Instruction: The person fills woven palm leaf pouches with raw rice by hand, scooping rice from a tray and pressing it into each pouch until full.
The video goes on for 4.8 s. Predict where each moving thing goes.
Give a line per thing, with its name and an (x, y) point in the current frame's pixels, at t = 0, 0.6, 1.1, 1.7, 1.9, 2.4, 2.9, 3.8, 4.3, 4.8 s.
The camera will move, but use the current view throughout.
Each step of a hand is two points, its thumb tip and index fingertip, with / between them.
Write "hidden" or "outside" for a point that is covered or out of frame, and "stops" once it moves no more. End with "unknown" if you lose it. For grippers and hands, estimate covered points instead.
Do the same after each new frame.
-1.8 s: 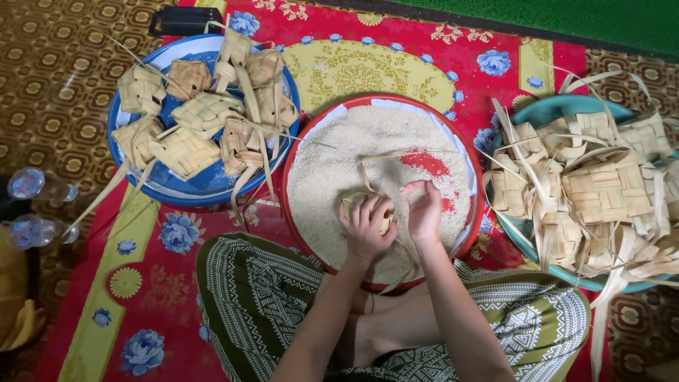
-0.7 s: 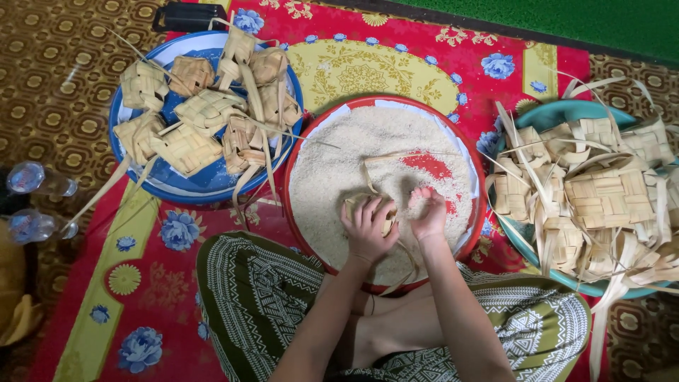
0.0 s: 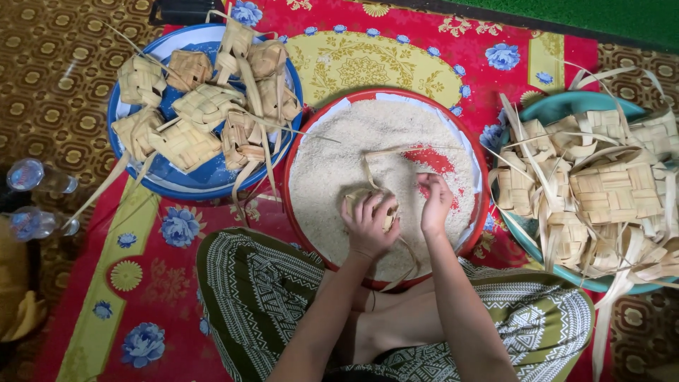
left hand: (398, 216)/(394, 198) (396, 216)/(396, 197) (399, 216)/(384, 212) (394, 216)/(393, 199) (395, 216)/(393, 198) (398, 215)/(389, 202) (396, 215)/(393, 197) (398, 215)/(388, 201) (394, 216)/(391, 197) (394, 216)/(393, 198)
right hand: (432, 178)/(420, 178) (430, 185)/(422, 185) (410, 179)/(391, 183) (401, 183)/(392, 185) (428, 182)/(420, 182) (395, 188)/(387, 195) (437, 178)/(429, 183) (395, 184)/(387, 191) (416, 183)/(409, 189) (426, 181)/(419, 182)

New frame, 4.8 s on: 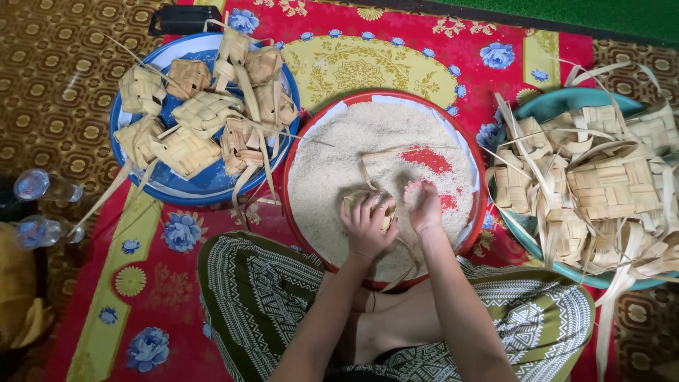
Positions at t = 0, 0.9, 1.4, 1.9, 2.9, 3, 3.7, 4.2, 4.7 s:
right hand: (425, 181)/(418, 182) (397, 175)/(397, 169) (396, 201)/(398, 201) (436, 176)/(426, 173) (407, 180)/(398, 178) (419, 182)/(412, 180) (403, 181)/(390, 182) (395, 185)/(389, 187) (435, 173)/(424, 175)

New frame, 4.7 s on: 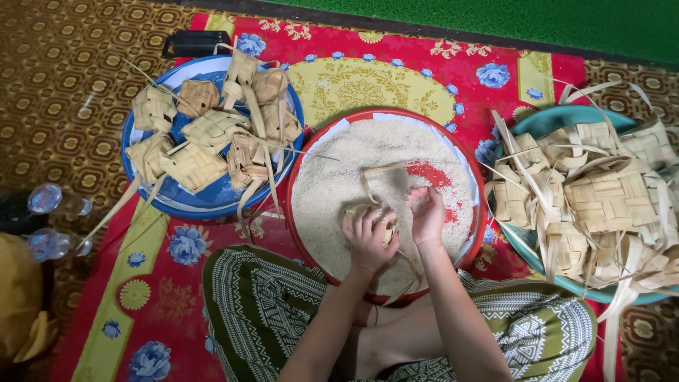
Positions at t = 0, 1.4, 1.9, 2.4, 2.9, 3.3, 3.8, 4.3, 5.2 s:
right hand: (433, 187)/(423, 189) (430, 188)/(422, 193) (409, 194)/(399, 198) (397, 214)/(396, 215) (434, 187)/(423, 190) (399, 195)/(390, 201) (401, 203)/(400, 204) (443, 187)/(434, 188) (424, 189)/(419, 191)

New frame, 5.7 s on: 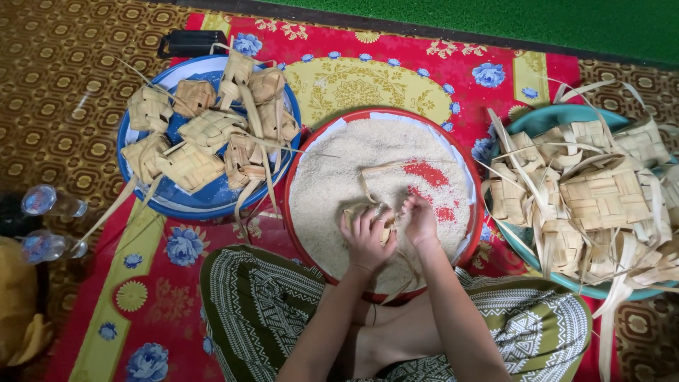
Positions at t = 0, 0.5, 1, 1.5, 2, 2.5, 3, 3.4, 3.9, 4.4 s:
right hand: (416, 195)/(412, 196) (396, 195)/(378, 201) (426, 192)/(419, 194) (430, 186)/(418, 190) (411, 190)/(404, 195) (377, 195)/(394, 176) (341, 182)/(346, 150) (330, 173)/(330, 147) (370, 189)/(368, 175) (409, 157)/(415, 148)

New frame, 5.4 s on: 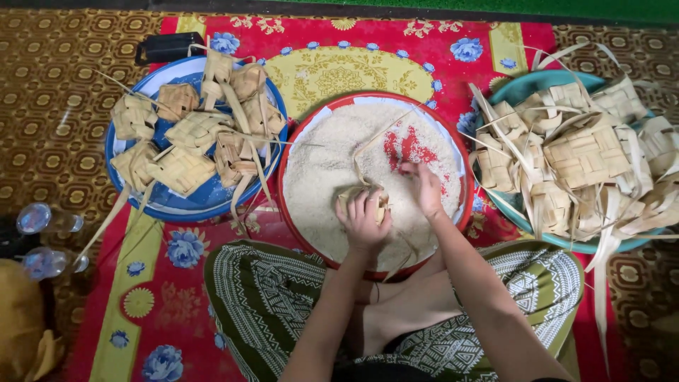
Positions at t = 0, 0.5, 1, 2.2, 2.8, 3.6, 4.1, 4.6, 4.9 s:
right hand: (423, 159)/(401, 162) (416, 176)/(399, 182) (402, 180)/(392, 188) (399, 172)/(389, 175) (404, 177)/(401, 176) (416, 168)/(410, 170) (407, 171)/(396, 174) (392, 176)/(385, 177) (396, 174)/(389, 175)

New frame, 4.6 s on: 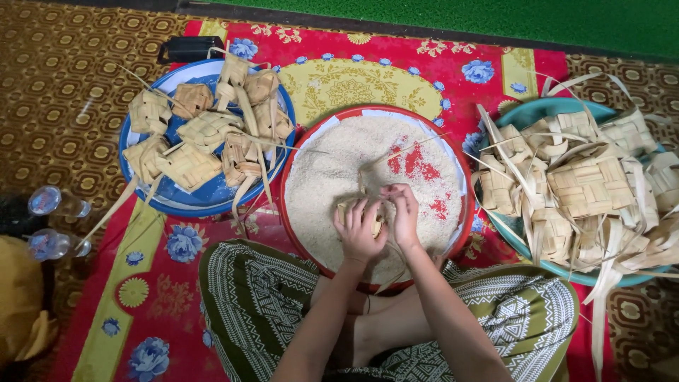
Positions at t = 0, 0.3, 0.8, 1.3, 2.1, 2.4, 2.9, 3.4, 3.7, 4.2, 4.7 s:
right hand: (394, 190)/(387, 191) (398, 188)/(391, 189) (401, 191)/(398, 191) (414, 181)/(403, 180) (403, 195)/(400, 196) (408, 190)/(404, 190) (395, 188)/(380, 195) (417, 188)/(414, 188) (391, 195)/(386, 195) (414, 182)/(405, 185) (409, 185)/(403, 188)

